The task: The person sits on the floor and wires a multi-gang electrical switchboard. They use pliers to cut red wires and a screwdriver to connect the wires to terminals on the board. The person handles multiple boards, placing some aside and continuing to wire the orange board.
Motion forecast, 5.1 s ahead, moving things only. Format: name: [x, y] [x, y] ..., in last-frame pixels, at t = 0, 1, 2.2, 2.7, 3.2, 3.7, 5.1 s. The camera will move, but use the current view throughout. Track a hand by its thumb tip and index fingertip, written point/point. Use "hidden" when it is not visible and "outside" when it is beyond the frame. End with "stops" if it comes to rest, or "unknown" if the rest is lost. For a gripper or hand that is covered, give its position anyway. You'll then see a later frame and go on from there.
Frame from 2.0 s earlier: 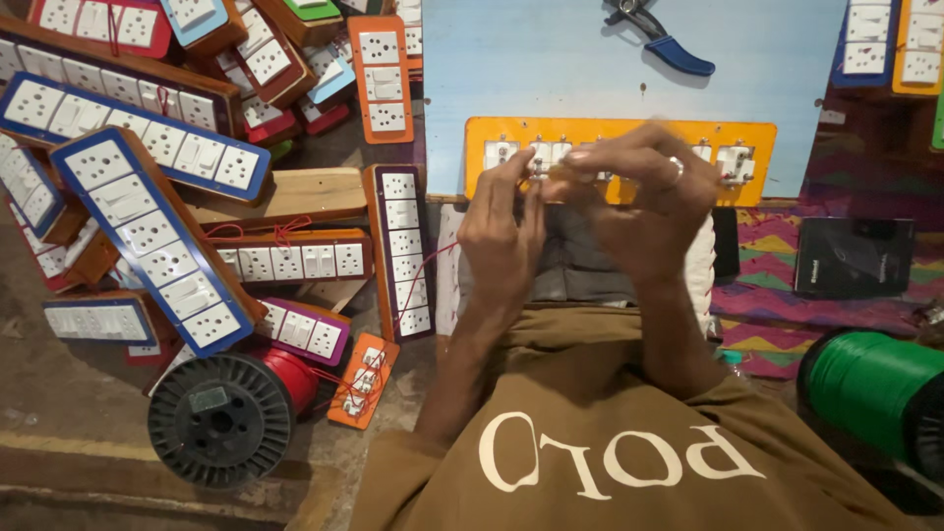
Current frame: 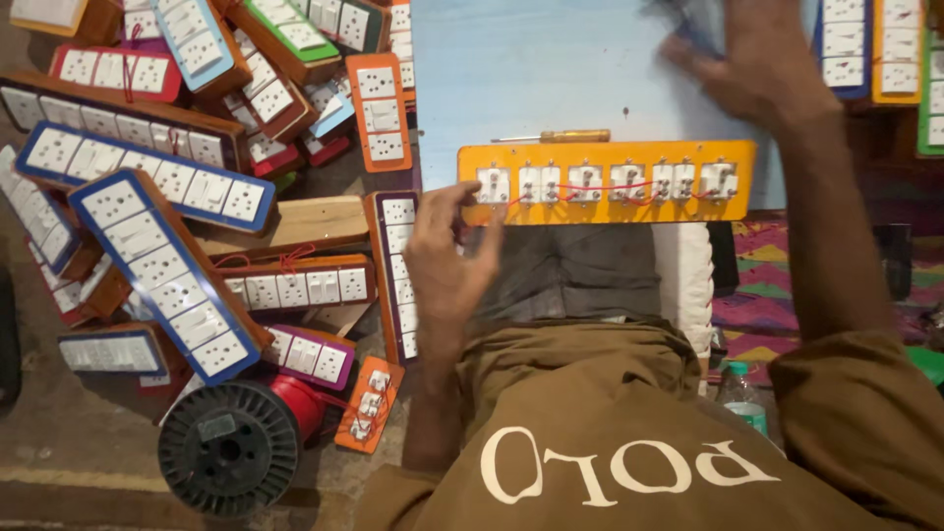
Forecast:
blue-handled pliers: hidden [510, 253] [576, 243] [583, 239] [661, 207] [616, 56] [616, 56]
yellow-handled screwdriver: [558, 137] [558, 137] [558, 137] [558, 137] [558, 137] [595, 132] hidden
long orange switchboard: [605, 183] [619, 176] [619, 176] [619, 176] [619, 176] [617, 177] [631, 173]
red wire: [568, 189] [494, 207] [537, 200] [546, 196] [550, 191] [526, 201] [642, 184]
left hand: [493, 217]/[471, 187] [483, 222]/[459, 210] [529, 199]/[514, 197] [532, 198]/[502, 208] [563, 198]/[509, 199] [492, 207]/[480, 194] [501, 222]/[489, 195]

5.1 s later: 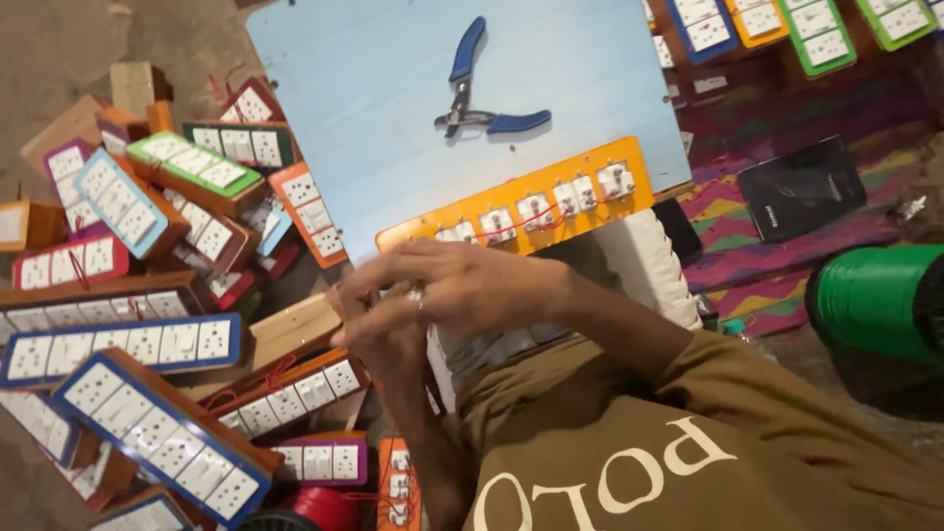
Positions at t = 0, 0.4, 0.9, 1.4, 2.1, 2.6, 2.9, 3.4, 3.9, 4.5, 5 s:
yellow-handled screwdriver: hidden [464, 272] [447, 275] [432, 278] [416, 268] [407, 270] [397, 286] hidden hidden [662, 185] [665, 193]
left hand: [422, 292]/[403, 272] [427, 277]/[380, 299] [415, 275]/[385, 267] [408, 272]/[375, 285] [403, 267]/[374, 284] [415, 275]/[377, 285] [411, 267]/[378, 290] [407, 278]/[383, 294] [416, 291]/[396, 274] [431, 264]/[400, 287] [598, 229]/[580, 219]
right hand: [413, 324]/[358, 332] [470, 290]/[453, 260] [439, 281]/[426, 267] [424, 280]/[420, 268] [415, 277]/[396, 228] [420, 269]/[420, 247] [402, 276]/[395, 275] [408, 299]/[378, 297] [395, 313]/[357, 310] [689, 188]/[717, 147] [676, 175]/[678, 157]

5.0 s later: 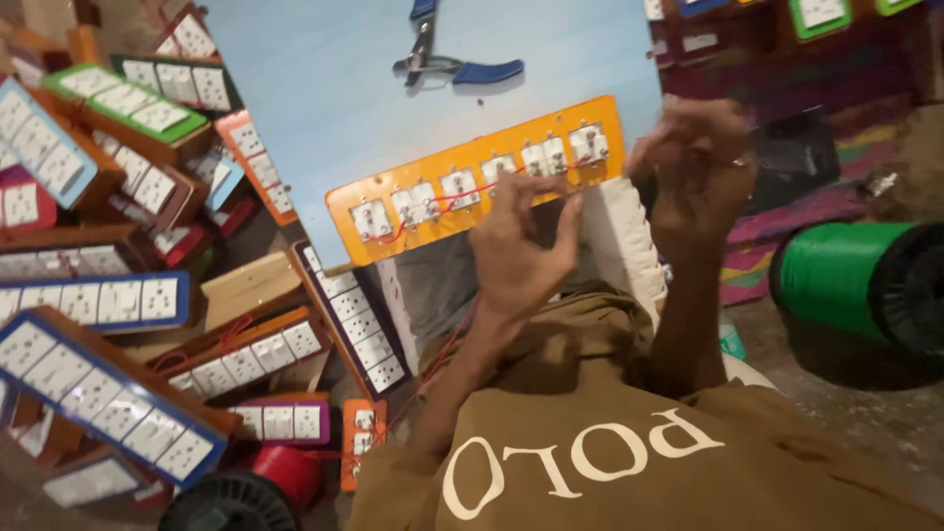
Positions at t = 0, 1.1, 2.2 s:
yellow-handled screwdriver: [634, 170] hidden [584, 189]
red wire: [465, 195] [366, 329] [461, 248]
left hand: [566, 207]/[546, 196] outside [289, 443]/[207, 382]
right hand: [646, 150]/[648, 131] [373, 271]/[377, 282] [555, 197]/[559, 207]

